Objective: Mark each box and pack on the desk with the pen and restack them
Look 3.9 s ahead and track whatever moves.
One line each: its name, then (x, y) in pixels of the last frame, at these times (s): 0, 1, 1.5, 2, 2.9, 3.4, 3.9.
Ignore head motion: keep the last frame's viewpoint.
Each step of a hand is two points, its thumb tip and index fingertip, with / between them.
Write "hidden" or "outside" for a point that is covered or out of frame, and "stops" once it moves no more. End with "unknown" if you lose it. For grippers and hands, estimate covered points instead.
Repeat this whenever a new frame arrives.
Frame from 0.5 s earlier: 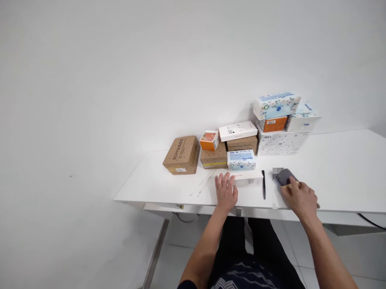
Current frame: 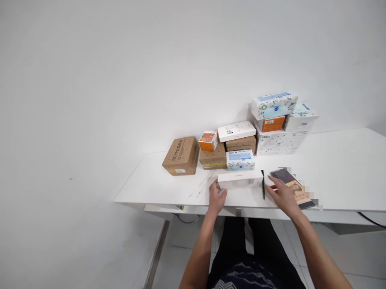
flat white box with faint reddish print: (240, 178) (249, 159) (247, 154) stops
brown BOPP cardboard box with yellow tape: (182, 156) (182, 156) (182, 156) (187, 178) (228, 194) (232, 184) (232, 185)
left hand: (225, 191)/(218, 181) (194, 172)/(189, 168) (176, 158)/(166, 157) (182, 189)/(176, 184) (187, 202)/(197, 198) (194, 195)/(202, 194) unknown
right hand: (266, 185)/(267, 178) (269, 162)/(270, 161) (259, 175)/(261, 173) (207, 190)/(206, 177) (266, 204)/(255, 194) (270, 202)/(262, 189) (256, 207)/(255, 199)

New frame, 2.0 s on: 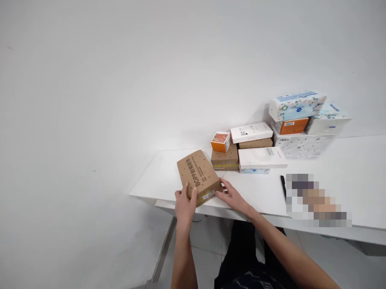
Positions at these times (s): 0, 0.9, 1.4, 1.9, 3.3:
brown BOPP cardboard box with yellow tape: (199, 177) (241, 196) (246, 186) (245, 188) (249, 191)
left hand: (194, 187)/(187, 183) (199, 201)/(208, 198) (206, 194)/(213, 195) unknown
right hand: (219, 190)/(218, 178) (284, 211)/(272, 199) (289, 209)/(279, 195) (272, 213)/(270, 205) (282, 220)/(280, 204)

